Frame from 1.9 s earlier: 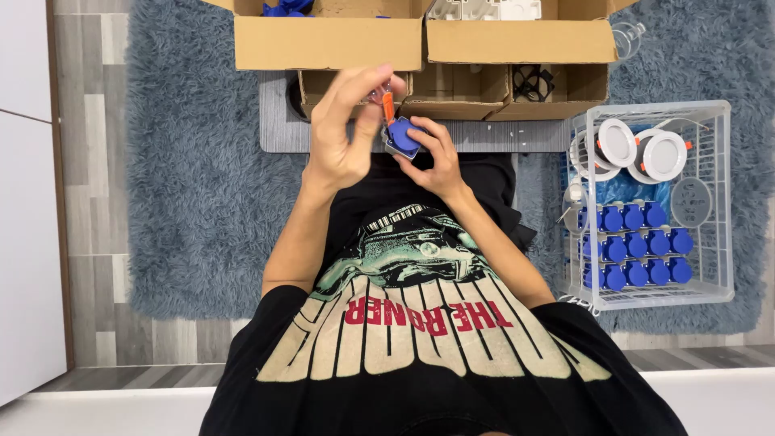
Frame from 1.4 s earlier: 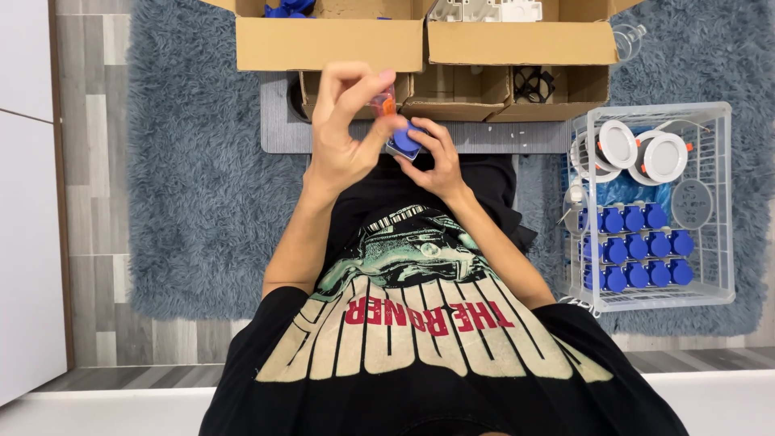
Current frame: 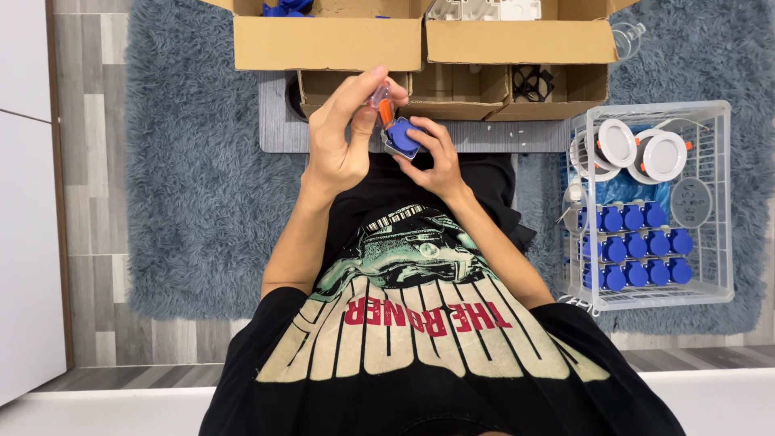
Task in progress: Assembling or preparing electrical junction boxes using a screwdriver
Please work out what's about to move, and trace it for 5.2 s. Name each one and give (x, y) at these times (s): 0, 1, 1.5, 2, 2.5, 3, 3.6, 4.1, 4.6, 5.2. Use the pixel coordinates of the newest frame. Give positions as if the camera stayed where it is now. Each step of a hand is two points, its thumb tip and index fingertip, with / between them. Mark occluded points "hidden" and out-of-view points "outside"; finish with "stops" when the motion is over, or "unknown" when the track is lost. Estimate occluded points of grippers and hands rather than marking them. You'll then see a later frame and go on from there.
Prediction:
orange-handled screwdriver: (385, 110) (380, 102) (394, 108) (282, 96) (313, 86) (326, 85) (326, 88) (309, 93) (267, 104) (291, 111)
small metal screw: hidden hidden hidden hidden hidden hidden hidden hidden (388, 100) (405, 118)
left hand: (380, 108)/(384, 70) (394, 109)/(383, 72) (397, 128)/(397, 75) (295, 94)/(208, 81) (332, 90)/(280, 64) (344, 92)/(300, 64) (337, 93)/(301, 63) (324, 96)/(271, 75) (260, 96)/(157, 97) (284, 104)/(181, 92)
right hand: (398, 156)/(409, 130) (397, 157)/(409, 131) (398, 156)/(409, 130) (398, 155)/(410, 129) (398, 155)/(410, 129) (397, 156)/(409, 131) (398, 156)/(410, 130) (398, 157)/(410, 131) (406, 131)/(414, 106) (412, 126)/(410, 112)

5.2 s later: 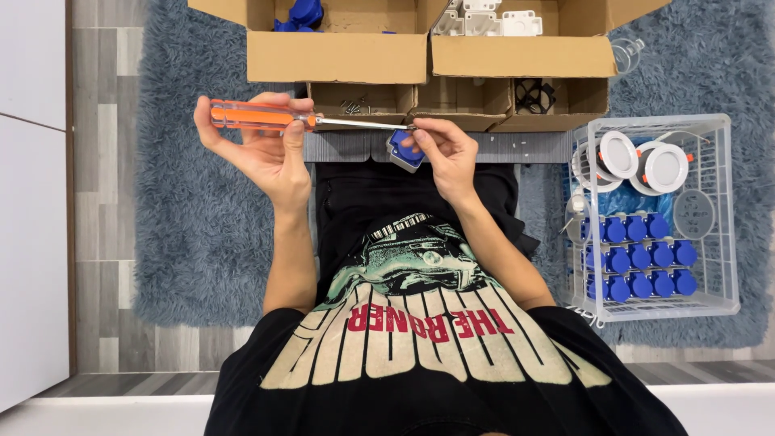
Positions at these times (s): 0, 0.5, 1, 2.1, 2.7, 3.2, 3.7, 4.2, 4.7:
orange-handled screwdriver: (300, 120) (305, 119) (297, 124) (331, 129) (356, 137) (374, 122) (374, 116) (376, 126) (377, 125)
small metal screw: (411, 127) (415, 129) (403, 142) (382, 151) hidden hidden hidden hidden hidden
left hand: (294, 113)/(196, 102) (298, 112)/(200, 100) (301, 122)/(201, 99) (349, 135)/(292, 99) (379, 145)/(339, 100) (396, 131)/(388, 94) (395, 125)/(383, 90) (397, 143)/(389, 99) (368, 117)/(383, 89)
right hand: (416, 135)/(415, 121) (421, 133)/(419, 124) (406, 162)/(410, 124) (390, 165)/(395, 134) stops

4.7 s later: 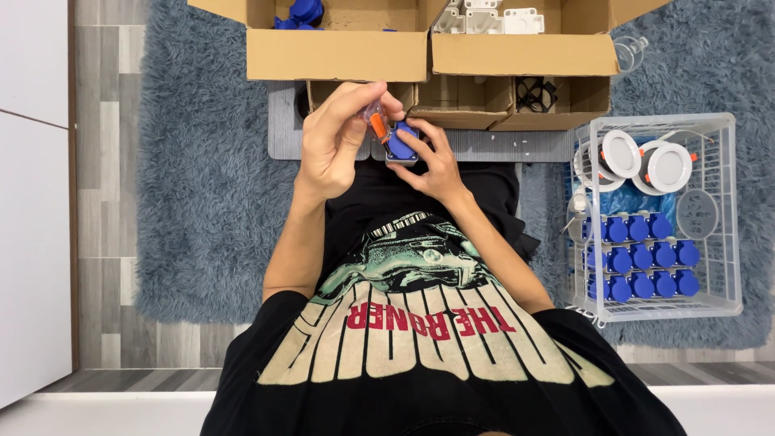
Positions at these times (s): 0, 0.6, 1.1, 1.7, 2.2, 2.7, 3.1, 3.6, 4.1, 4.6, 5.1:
left hand: (369, 116)/(384, 89) (374, 128)/(398, 104) (377, 124)/(381, 92) (378, 123)/(385, 88) (371, 115)/(379, 83) (370, 111)/(376, 77) (402, 130)/(389, 95) (398, 132)/(388, 87) (397, 134)/(390, 87) (393, 140)/(392, 84) (371, 125)/(394, 92)

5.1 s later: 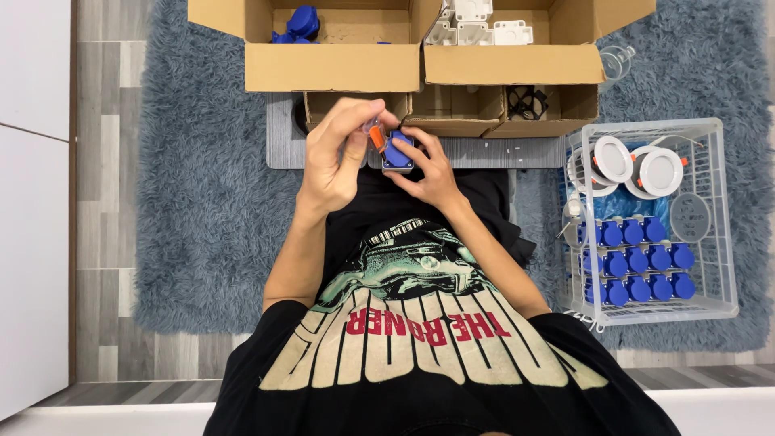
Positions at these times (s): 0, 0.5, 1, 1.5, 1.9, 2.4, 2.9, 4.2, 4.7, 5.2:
orange-handled screwdriver: (377, 137) (377, 139) (374, 140) (378, 140) (373, 128) (372, 129) (381, 136) (366, 125) (364, 127) (371, 129)
left hand: (367, 134)/(389, 102) (367, 136)/(388, 105) (358, 136)/(383, 103) (370, 139)/(390, 105) (374, 139)/(383, 97) (393, 141)/(382, 94) (405, 154)/(390, 106) (381, 131)/(369, 100) (377, 142)/(370, 94) (390, 137)/(376, 105)

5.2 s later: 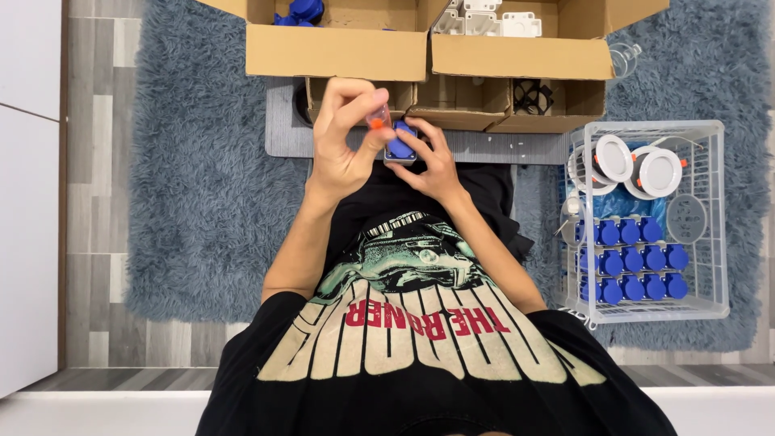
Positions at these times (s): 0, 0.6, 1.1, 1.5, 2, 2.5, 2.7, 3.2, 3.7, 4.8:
orange-handled screwdriver: (378, 120) (380, 118) (382, 119) (389, 127) (390, 138) (389, 136) (386, 130) (386, 132) (380, 118) (368, 150)
left hand: (396, 129)/(385, 95) (401, 128)/(387, 90) (398, 132)/(389, 87) (384, 135)/(397, 96) (378, 140)/(400, 112) (374, 137)/(400, 107) (398, 153)/(396, 99) (397, 148)/(396, 100) (402, 144)/(380, 79) (388, 175)/(385, 136)

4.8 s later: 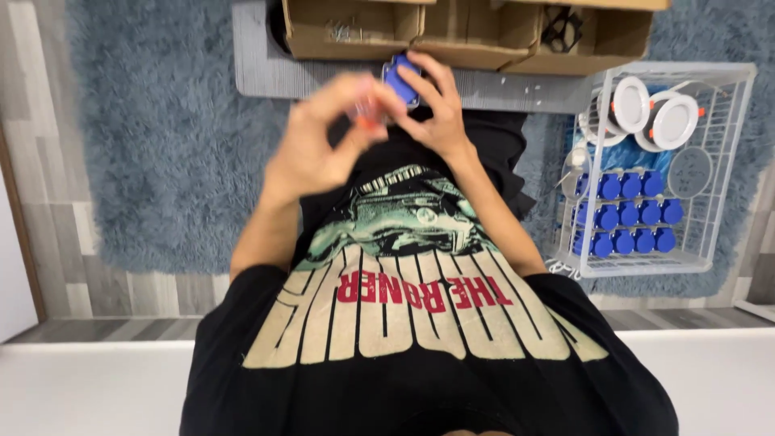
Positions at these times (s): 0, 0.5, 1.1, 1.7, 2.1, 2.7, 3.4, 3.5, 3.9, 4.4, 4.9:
orange-handled screwdriver: (367, 115) (402, 207) (371, 156) (371, 156) (371, 156) (371, 156) (371, 156) (371, 156) (371, 156) (371, 156) hidden
white junction box with blue socket cover: (403, 81) (414, 82) (412, 121) (398, 125) (400, 135) (405, 130) (398, 139) (398, 140) (407, 135) (410, 134) (399, 136)
left hand: (385, 130)/(385, 84) (395, 197)/(415, 206) (372, 121)/(385, 93) (398, 147)/(395, 101) (390, 137)/(395, 102) (406, 165)/(404, 104) (388, 151)/(391, 96) (387, 149)/(393, 99) (399, 163)/(397, 117) (399, 167)/(394, 102) (383, 146)/(396, 109)
right hand: (391, 108)/(399, 69) (398, 110)/(423, 61) (408, 152)/(431, 86) (403, 159)/(416, 90) (408, 156)/(411, 111) (439, 122)/(421, 94) (407, 162)/(409, 118) (407, 163)/(410, 118) (417, 161)/(417, 101) (412, 154)/(423, 105) (408, 159)/(408, 136)

